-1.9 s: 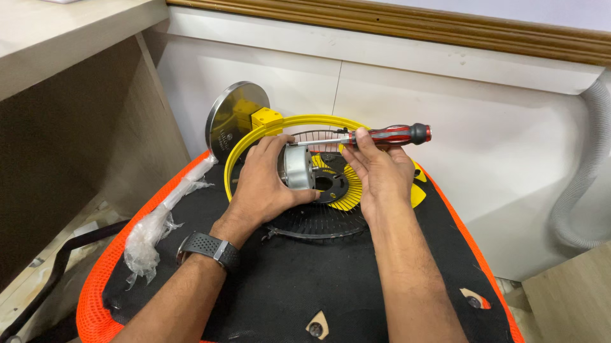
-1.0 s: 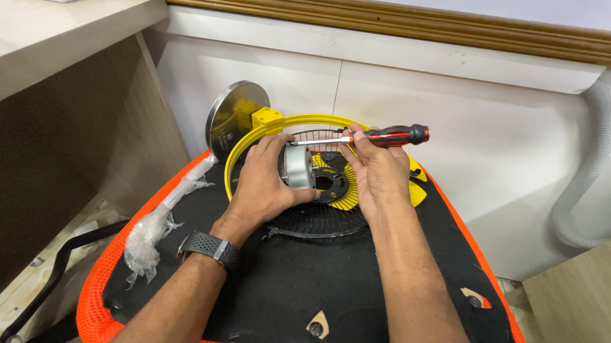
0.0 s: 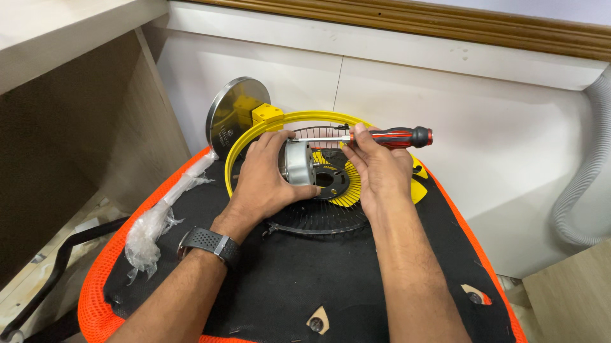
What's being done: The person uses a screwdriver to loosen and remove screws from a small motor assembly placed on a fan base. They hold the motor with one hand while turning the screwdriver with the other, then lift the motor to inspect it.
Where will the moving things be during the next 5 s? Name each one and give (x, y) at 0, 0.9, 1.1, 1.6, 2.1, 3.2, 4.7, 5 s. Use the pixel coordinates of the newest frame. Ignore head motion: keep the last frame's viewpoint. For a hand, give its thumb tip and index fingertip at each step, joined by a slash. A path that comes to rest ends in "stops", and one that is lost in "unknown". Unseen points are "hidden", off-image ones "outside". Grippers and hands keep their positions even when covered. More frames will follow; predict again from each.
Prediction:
red and black screwdriver: (375, 138) (377, 130) (381, 134) (388, 131) (610, 77) (376, 128) stops
right hand: (358, 129)/(364, 131) (369, 125)/(370, 120) (376, 120)/(373, 133) (404, 122)/(391, 123) outside (398, 114)/(390, 124) (376, 115)/(377, 114) (376, 118)/(375, 114)

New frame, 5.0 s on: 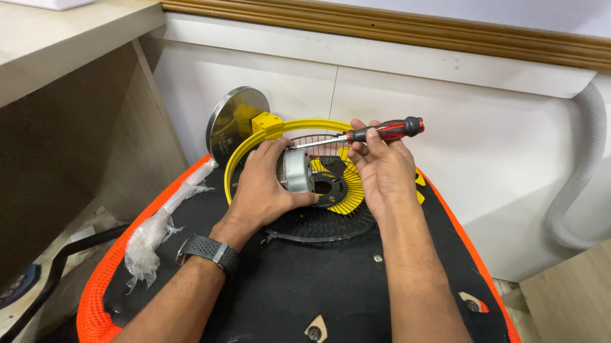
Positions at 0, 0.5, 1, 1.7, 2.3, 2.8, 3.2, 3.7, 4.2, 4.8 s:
right hand: (372, 128)/(370, 124) (367, 129)/(370, 130) (362, 131)/(370, 128) (367, 129)/(368, 135) (367, 132)/(369, 132) (363, 134)/(368, 132) (367, 135)/(367, 134) (359, 131)/(367, 134) stops

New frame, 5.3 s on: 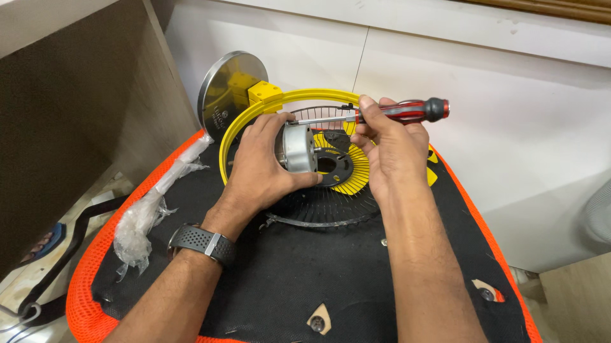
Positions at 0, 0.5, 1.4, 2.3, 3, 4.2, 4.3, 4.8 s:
red and black screwdriver: (384, 114) (382, 106) (386, 108) (384, 112) (385, 114) (399, 121) stops
right hand: (369, 103)/(379, 102) (374, 101)/(383, 94) (366, 97)/(374, 101) (374, 101)/(376, 100) (375, 103)/(379, 101) (383, 104)/(382, 107) stops

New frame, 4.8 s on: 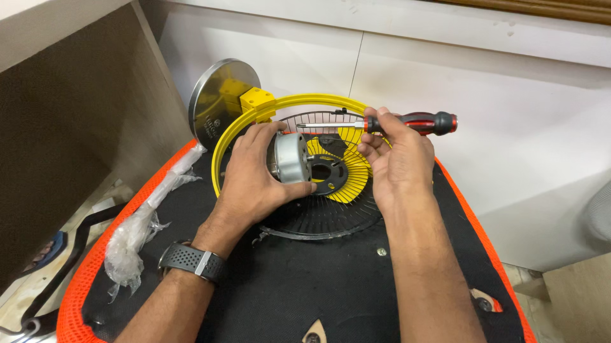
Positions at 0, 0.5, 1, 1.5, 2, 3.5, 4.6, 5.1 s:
red and black screwdriver: (392, 124) (392, 127) (392, 128) (383, 117) (381, 117) (390, 112) (396, 122) (397, 119)
right hand: (381, 110)/(379, 113) (382, 111)/(387, 117) (393, 107)/(391, 117) (387, 105)/(381, 113) (383, 104)/(378, 112) (382, 103)/(380, 109) (392, 102)/(384, 109) (385, 107)/(388, 114)

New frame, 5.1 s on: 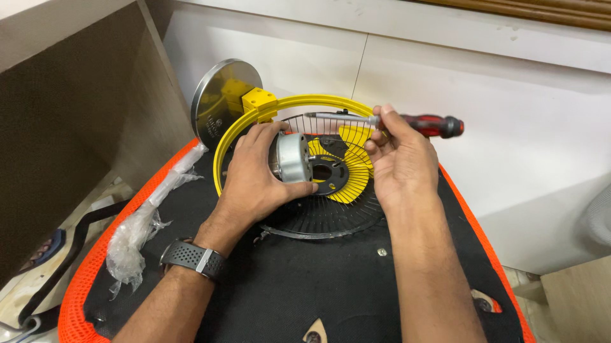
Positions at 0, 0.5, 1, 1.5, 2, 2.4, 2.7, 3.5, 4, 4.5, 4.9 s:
right hand: (387, 109)/(389, 116) (390, 106)/(383, 111) (386, 114)/(391, 114) (395, 107)/(387, 113) (383, 110)/(383, 115) (399, 102)/(390, 112) (390, 114)/(386, 117) (393, 112)/(391, 117) (399, 111)/(393, 117) (393, 114)/(389, 116) (396, 109)/(392, 116)

